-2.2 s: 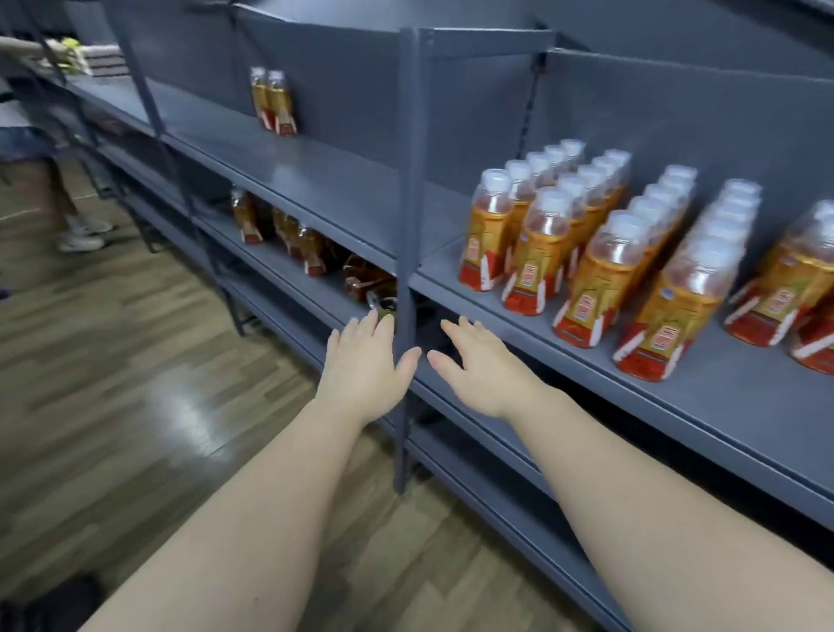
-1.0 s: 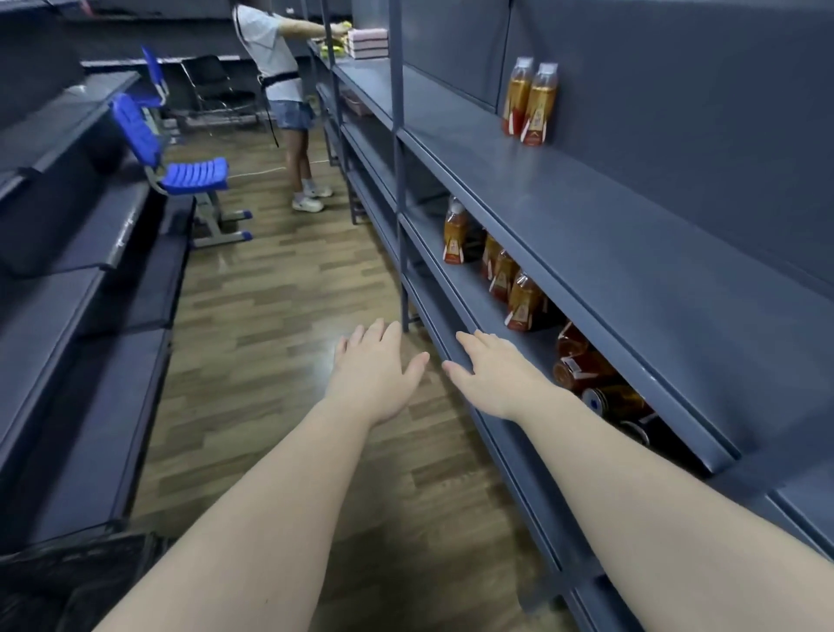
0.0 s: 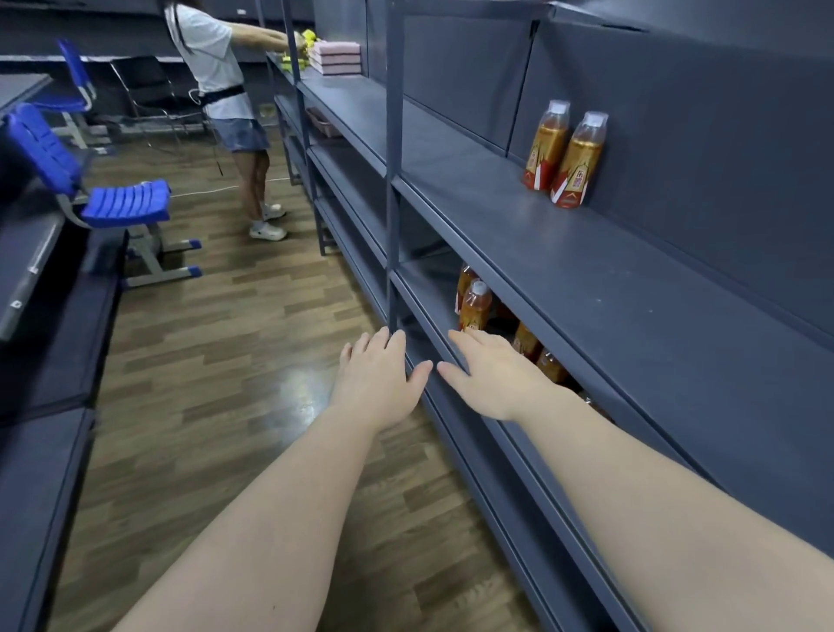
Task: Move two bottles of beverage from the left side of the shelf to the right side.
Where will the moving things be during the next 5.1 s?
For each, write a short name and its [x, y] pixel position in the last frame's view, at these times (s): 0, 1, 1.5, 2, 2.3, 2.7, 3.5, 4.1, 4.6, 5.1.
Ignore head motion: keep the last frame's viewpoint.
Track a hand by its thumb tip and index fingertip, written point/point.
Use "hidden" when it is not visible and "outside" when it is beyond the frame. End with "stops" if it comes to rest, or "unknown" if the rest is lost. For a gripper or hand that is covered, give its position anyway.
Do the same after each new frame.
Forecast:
orange drink bottle with clear cap: [546, 147] [546, 147] [546, 147] [546, 147] [549, 141] [552, 145] [544, 153] [542, 157] [542, 155] [583, 168]
orange drink bottle with clear cap: [579, 162] [579, 162] [579, 162] [579, 162] [584, 161] [586, 163] [581, 167] [581, 169] [581, 167] [623, 181]
left hand: [425, 358]/[398, 333] [472, 216]/[454, 206] [511, 189]/[501, 173] [536, 174]/[531, 161] [546, 169]/[531, 148] [553, 170]/[537, 147] [549, 175]/[531, 155] [546, 182]/[528, 162] [547, 179]/[529, 160] [584, 196]/[568, 172]
right hand: [440, 359]/[452, 325] [485, 216]/[493, 201] [517, 194]/[534, 184] [548, 177]/[581, 174] [557, 177]/[608, 175] [558, 176]/[597, 172] [550, 175]/[593, 176] [550, 181]/[587, 181] [551, 179]/[585, 178] [586, 196]/[625, 195]

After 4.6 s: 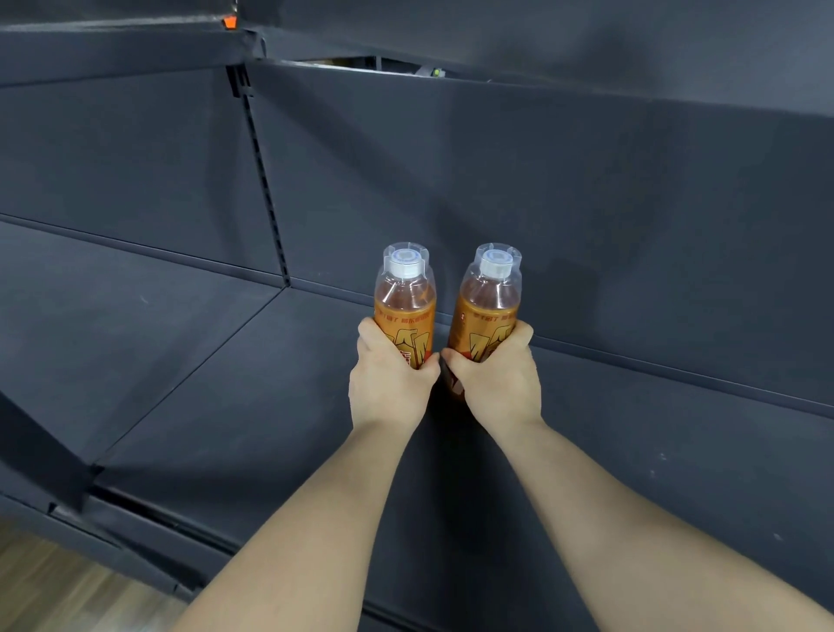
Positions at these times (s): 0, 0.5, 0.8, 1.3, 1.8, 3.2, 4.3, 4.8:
orange drink bottle with clear cap: [405, 314] [533, 345] [701, 416] outside hidden hidden hidden hidden
orange drink bottle with clear cap: [485, 314] [636, 361] outside outside hidden hidden hidden hidden
left hand: [438, 350]/[383, 326] [568, 394]/[503, 353] [752, 489]/[664, 420] outside unknown
right hand: [445, 347]/[496, 327] [571, 394]/[640, 375] [755, 490]/outside outside unknown

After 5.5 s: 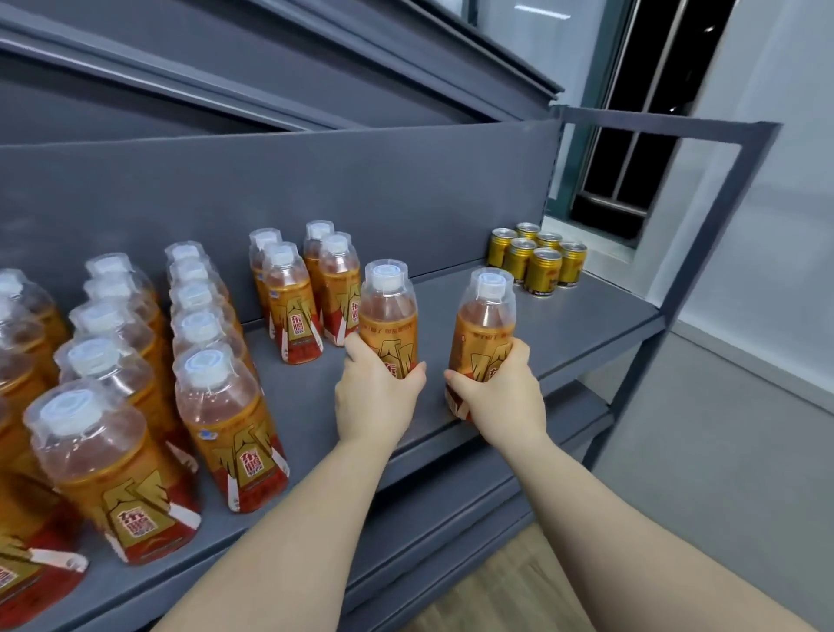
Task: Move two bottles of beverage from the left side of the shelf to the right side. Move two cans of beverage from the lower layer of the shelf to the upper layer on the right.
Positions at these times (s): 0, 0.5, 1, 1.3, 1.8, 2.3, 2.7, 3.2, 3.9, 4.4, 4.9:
orange drink bottle with clear cap: [388, 328] [330, 317] [306, 332] stops
orange drink bottle with clear cap: [482, 339] [400, 312] [378, 308] [370, 307] [362, 305] stops
left hand: [424, 358]/[362, 336] [363, 337]/[301, 325] [346, 349]/[281, 345] [347, 350]/[276, 340] [343, 350]/[280, 339] [337, 345]/[270, 333] [333, 355]/[276, 334] [334, 355]/[275, 335] [338, 354]/[263, 332] [359, 371]/[327, 361] [385, 433]/[337, 396]
right hand: [446, 367]/[495, 348] [377, 345]/[412, 320] [357, 347]/[386, 316] [353, 346]/[379, 315] [345, 342]/[372, 316] [343, 340]/[369, 314] [347, 342]/[369, 313] [345, 343]/[370, 314] [343, 347]/[375, 310] [378, 364]/[380, 330] [392, 412]/[392, 367]

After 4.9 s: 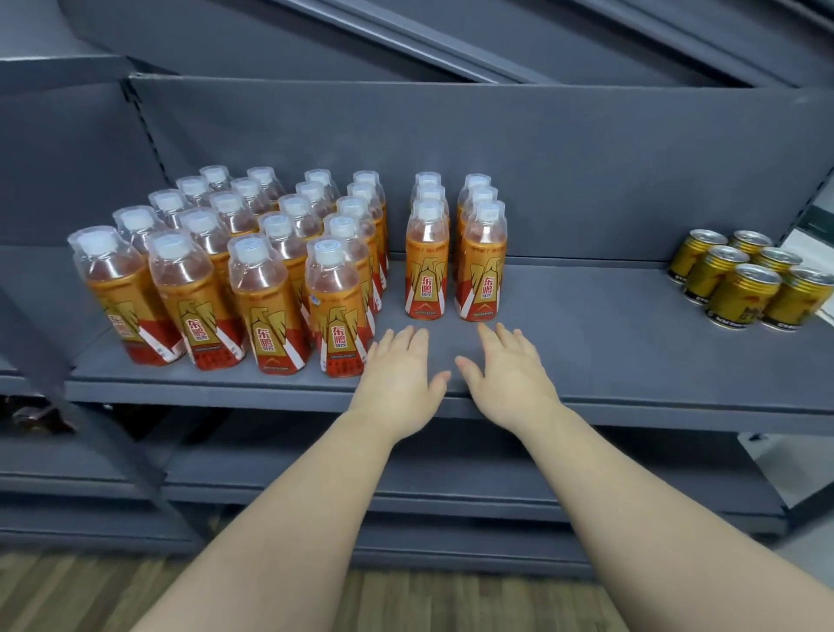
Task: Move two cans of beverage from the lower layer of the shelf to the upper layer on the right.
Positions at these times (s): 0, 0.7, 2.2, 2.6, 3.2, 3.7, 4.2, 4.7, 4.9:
small gold drink can: hidden hidden [71, 414] [71, 414] [71, 414] [71, 414] [71, 414] [71, 414] [88, 393]
left hand: [445, 366]/[421, 322] [240, 485]/[221, 436] outside outside outside outside outside [54, 427]/[64, 397] [85, 412]/[93, 387]
right hand: [460, 353]/[481, 319] [250, 486]/[288, 432] outside outside outside outside outside/[48, 420] [72, 441]/[116, 398] [88, 436]/[121, 397]

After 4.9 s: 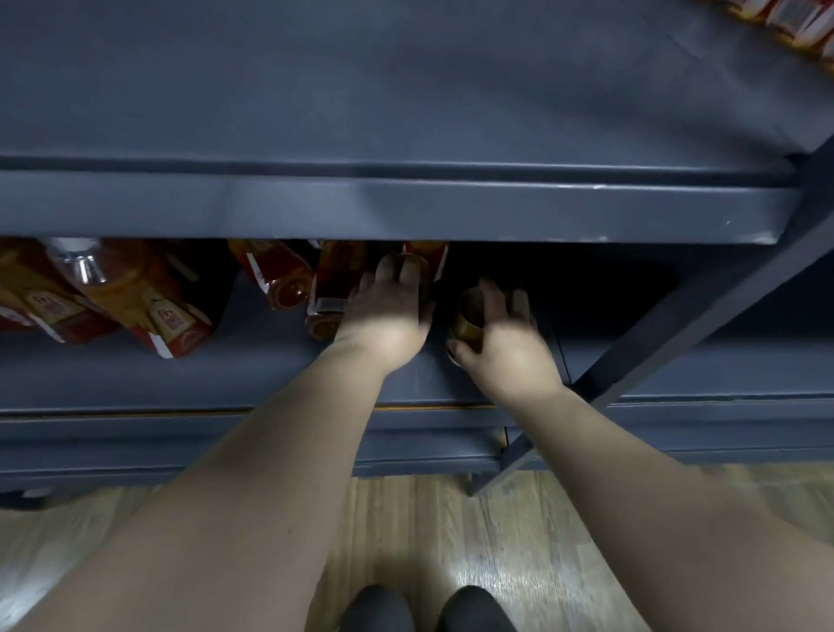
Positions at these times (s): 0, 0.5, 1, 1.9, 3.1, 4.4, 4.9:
small gold drink can: [407, 271] [411, 278] [416, 284] [412, 308] [481, 410] hidden outside
small gold drink can: [470, 323] [471, 323] [468, 320] [471, 318] [602, 436] hidden hidden
left hand: [428, 302]/[409, 260] [421, 291]/[410, 258] [426, 309]/[400, 271] [436, 331]/[387, 275] [545, 468]/[444, 351] unknown
right hand: [449, 338]/[481, 274] [452, 337]/[480, 277] [441, 332]/[489, 270] [442, 337]/[488, 296] [551, 494]/[628, 380] unknown

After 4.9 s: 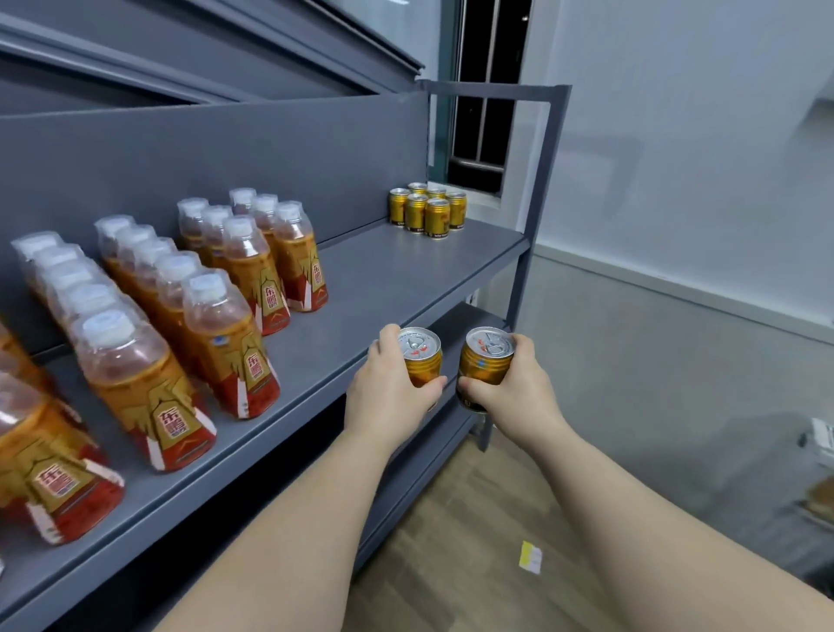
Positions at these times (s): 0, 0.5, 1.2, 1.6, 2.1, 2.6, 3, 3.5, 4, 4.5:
small gold drink can: [420, 358] [485, 285] [459, 233] [452, 228] [458, 223] [462, 223] [463, 223] [459, 225] stops
small gold drink can: [485, 364] [530, 290] [504, 236] [489, 228] [484, 219] [481, 218] [483, 216] [481, 217] [479, 216] [474, 216]
left hand: [445, 375]/[399, 329] [506, 296]/[467, 261] [475, 239]/[444, 213] [466, 233]/[437, 211] [474, 227]/[445, 209] [477, 226]/[446, 209] [477, 230]/[446, 209] [474, 232]/[442, 213] [473, 229]/[441, 212] [470, 226]/[441, 216]
right hand: [461, 379]/[500, 332] [511, 300]/[537, 266] [491, 242]/[510, 219] [477, 234]/[494, 212] [477, 227]/[483, 205] [478, 226]/[477, 203] [480, 222]/[477, 199] [477, 222]/[476, 201] [476, 226]/[475, 202] [469, 224]/[471, 204]

